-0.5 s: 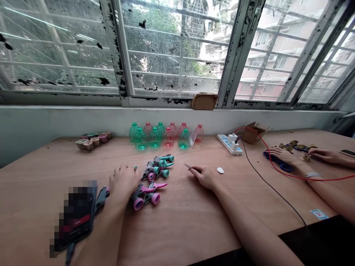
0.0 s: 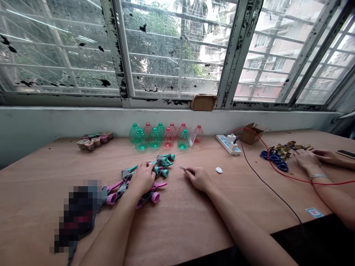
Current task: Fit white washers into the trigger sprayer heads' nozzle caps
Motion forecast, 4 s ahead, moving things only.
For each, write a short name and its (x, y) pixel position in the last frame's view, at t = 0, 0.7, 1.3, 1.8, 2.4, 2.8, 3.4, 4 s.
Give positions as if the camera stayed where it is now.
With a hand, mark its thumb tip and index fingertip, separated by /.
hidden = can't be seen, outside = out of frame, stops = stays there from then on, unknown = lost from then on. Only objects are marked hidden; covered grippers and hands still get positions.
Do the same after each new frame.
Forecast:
green and grey trigger sprayer head: (155, 168) (155, 168) (184, 185) (183, 184) (183, 187) (185, 188) (185, 190) (184, 187)
metal tweezers: (184, 169) (188, 167) (191, 168) (194, 186) (194, 190) (194, 190) (194, 196) (194, 189)
left hand: (154, 172)/(156, 167) (160, 170)/(161, 166) (186, 193)/(187, 188) (184, 191)/(187, 190) (181, 193)/(188, 189) (182, 195)/(188, 193) stops
right hand: (187, 172)/(184, 173) (190, 170)/(187, 172) (194, 170)/(192, 172) (198, 186)/(204, 195) (197, 189)/(205, 200) (201, 191)/(201, 197) (196, 196)/(195, 204) (199, 191)/(195, 193)

